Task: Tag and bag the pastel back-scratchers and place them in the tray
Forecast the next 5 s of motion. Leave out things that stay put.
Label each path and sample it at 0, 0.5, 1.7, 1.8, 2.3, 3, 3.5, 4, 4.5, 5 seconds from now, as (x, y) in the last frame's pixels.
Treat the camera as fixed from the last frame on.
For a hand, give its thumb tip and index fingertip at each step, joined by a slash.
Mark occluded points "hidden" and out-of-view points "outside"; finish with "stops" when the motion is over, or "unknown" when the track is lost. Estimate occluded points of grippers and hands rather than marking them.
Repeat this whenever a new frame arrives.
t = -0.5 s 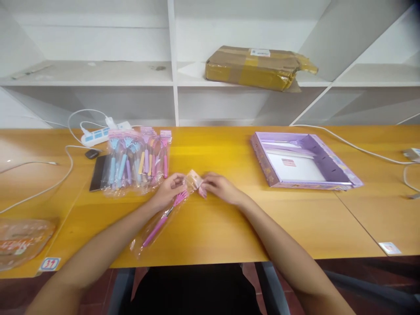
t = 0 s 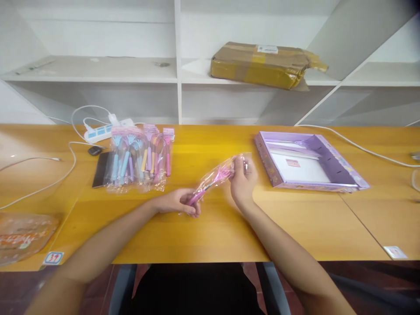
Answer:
pink back-scratcher: (211, 184) (193, 193) (218, 187) (221, 197) (232, 214) (221, 222) (235, 255) (348, 231) (225, 152) (223, 150)
pink handle grip: (195, 199) (170, 210) (191, 188) (192, 192) (193, 211) (191, 220) (183, 248) (116, 201) (197, 154) (210, 146)
clear plastic sleeve: (217, 178) (228, 165) (280, 154) stops
left hand: (198, 211)/(200, 202) (198, 202)/(199, 205) (192, 191)/(187, 193) (195, 192)/(186, 195) (195, 212)/(181, 214) (185, 221)/(183, 224) (175, 247)/(172, 255) (114, 210)/(122, 210) (191, 163)/(195, 152) (184, 153)/(185, 152)
right hand: (227, 160)/(225, 169) (242, 156)/(240, 161) (207, 182)/(212, 195) (205, 185)/(210, 199) (213, 203)/(225, 222) (201, 214)/(214, 233) (224, 241)/(237, 270) (328, 211)/(318, 238) (222, 147)/(222, 149) (225, 149)/(223, 149)

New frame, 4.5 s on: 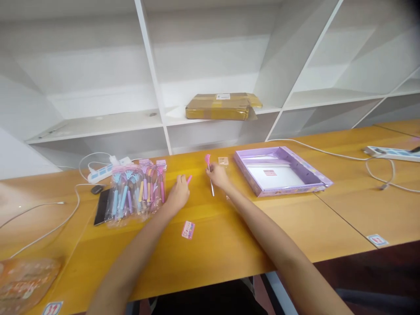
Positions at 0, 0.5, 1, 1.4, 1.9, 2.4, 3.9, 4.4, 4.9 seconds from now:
pink handle grip: (189, 179) (197, 174) stops
pink back-scratcher: (161, 176) (161, 176) (160, 173) (162, 176) (183, 205) (174, 238) (159, 225) (190, 208) (191, 210)
pink handle grip: (163, 192) hidden hidden hidden hidden (162, 274) (140, 251) (177, 225) (177, 223)
clear plastic sleeve: (161, 183) (161, 183) (161, 183) (161, 187) (179, 211) (169, 245) (159, 222) (182, 197) (225, 147)
pink paper tag: (161, 163) (161, 163) (161, 164) (164, 163) (199, 181) (189, 211) (196, 200) (186, 224) (186, 224)
left hand: (183, 188)/(186, 178) (176, 180)/(178, 179) (167, 182)/(160, 178) (165, 185)/(162, 180) (180, 213)/(183, 214) (183, 213)/(186, 224) (177, 214)/(176, 214) (185, 234)/(189, 230) (184, 227)/(187, 231)
right hand: (208, 170)/(208, 171) (211, 172)/(210, 172) (199, 178)/(197, 173) (199, 179)/(200, 180) (198, 181)/(196, 178) (189, 209)/(195, 213) (198, 197)/(198, 204) (196, 179)/(196, 185) (225, 156)/(225, 159)

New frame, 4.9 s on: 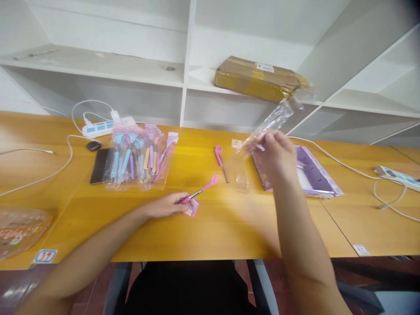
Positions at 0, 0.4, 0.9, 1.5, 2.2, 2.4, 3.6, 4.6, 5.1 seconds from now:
pink back-scratcher: (202, 190) (193, 173) (203, 207) (212, 212) (222, 221) (250, 226) (229, 164) (220, 153) (226, 163)
pink handle grip: (186, 200) (181, 186) (183, 198) (166, 187) (142, 171) (134, 166) (217, 161) stops
clear plastic sleeve: (269, 127) (244, 167) (251, 164) stops
purple back-scratcher: hidden hidden hidden hidden hidden hidden (165, 153) (181, 161) (189, 182)
clear plastic sleeve: hidden hidden hidden hidden hidden hidden (163, 158) (179, 163) (194, 180)
pink paper tag: hidden hidden hidden hidden hidden hidden (173, 138) (197, 147) (210, 172)
left hand: (193, 206)/(194, 209) (185, 188)/(187, 189) (182, 196)/(178, 204) (184, 191)/(180, 202) (179, 181)/(170, 193) (144, 162)/(136, 175) (167, 158)/(164, 155) (169, 169)/(173, 162) (183, 189)/(180, 184)
right hand: (258, 139)/(255, 143) (241, 150)/(241, 141) (184, 196)/(193, 213) (196, 197)/(206, 215) (210, 206)/(217, 226) (235, 208)/(242, 230) (228, 157)/(226, 159) (215, 155)/(217, 153) (209, 174)/(208, 173)

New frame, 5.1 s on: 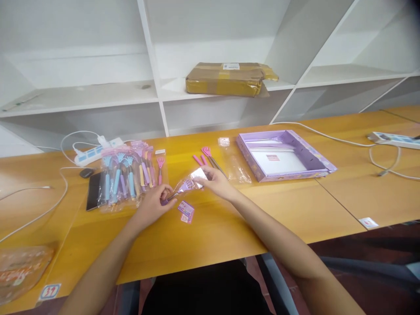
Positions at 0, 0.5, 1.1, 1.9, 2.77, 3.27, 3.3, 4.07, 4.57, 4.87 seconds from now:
purple back-scratcher: (178, 191) (175, 208) (171, 209) (176, 211) (190, 197) (188, 191) (187, 190) (209, 225) (222, 242) (221, 245)
purple handle grip: hidden hidden hidden hidden (174, 206) (169, 204) (169, 204) hidden hidden (187, 227)
clear plastic sleeve: (183, 187) (176, 208) (170, 212) (178, 208) (237, 153) (235, 157) stops
pink paper tag: (198, 176) (193, 204) (189, 197) hidden (187, 210) stops
left hand: (175, 199)/(172, 194) (184, 211)/(185, 202) (182, 211)/(187, 199) (185, 215)/(182, 212) (181, 207)/(182, 215) (181, 205)/(174, 210) (181, 206)/(173, 210) (182, 207)/(178, 218) (189, 212)/(182, 223) (185, 215)/(179, 225)
right hand: (194, 179)/(195, 178) (189, 203)/(187, 204) (191, 195)/(193, 196) (184, 215)/(187, 212) (233, 144)/(236, 137) unknown

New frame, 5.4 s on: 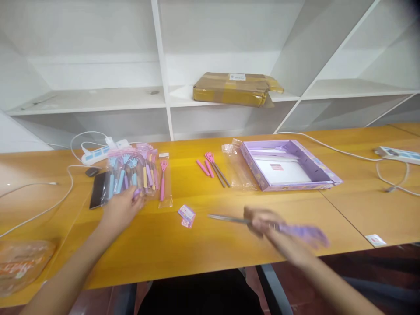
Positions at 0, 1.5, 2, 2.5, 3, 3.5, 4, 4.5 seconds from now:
purple back-scratcher: (276, 227) (213, 169) stops
purple handle grip: (137, 192) (206, 175) stops
pink back-scratcher: (163, 171) (183, 204) (174, 215) (173, 215) (165, 211) (190, 202) (194, 199) (190, 196)
pink handle grip: (162, 189) hidden hidden hidden hidden (176, 215) (178, 211) (178, 208)
clear plastic sleeve: (164, 180) (185, 199) (175, 216) (174, 217) (171, 212) (202, 190) (261, 129) hidden
pink paper tag: (164, 156) (200, 188) (188, 204) (189, 207) (191, 209) stops
left hand: (139, 196)/(137, 200) (174, 206)/(180, 200) (186, 217)/(188, 205) (184, 217)/(188, 205) (179, 213)/(177, 202) (180, 224)/(178, 215) (181, 216)/(181, 222) (180, 208)/(180, 217)
right hand: (252, 218)/(260, 234) (197, 193)/(198, 184) (197, 202)/(192, 192) (193, 203)/(193, 202) (189, 208)/(187, 200) (207, 182)/(206, 189) (242, 151)/(239, 155) unknown

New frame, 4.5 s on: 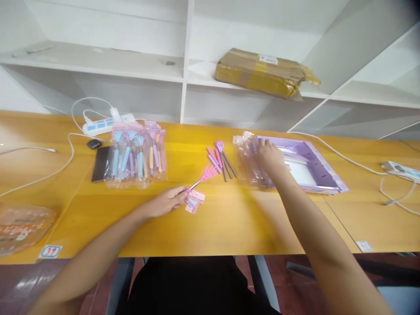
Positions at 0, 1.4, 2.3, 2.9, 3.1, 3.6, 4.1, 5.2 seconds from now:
pink back-scratcher: (200, 181) (293, 219) (229, 158) (234, 161) stops
pink handle grip: (186, 192) (164, 161) (220, 173) stops
bagged pink back-scratcher: hidden hidden hidden (192, 169) (200, 181) (205, 184) (178, 210) (168, 191)
bagged purple back-scratcher: hidden hidden hidden (187, 171) (176, 182) (172, 173) (167, 183) hidden
pink paper tag: hidden hidden hidden (200, 149) (214, 160) (222, 157) (199, 178) (202, 191)
left hand: (189, 191)/(186, 200) (163, 163)/(162, 164) (165, 156)/(157, 150) (184, 186)/(189, 184) (197, 210)/(199, 213) (178, 180)/(180, 181) (198, 192)/(197, 188) (185, 187)/(184, 178)

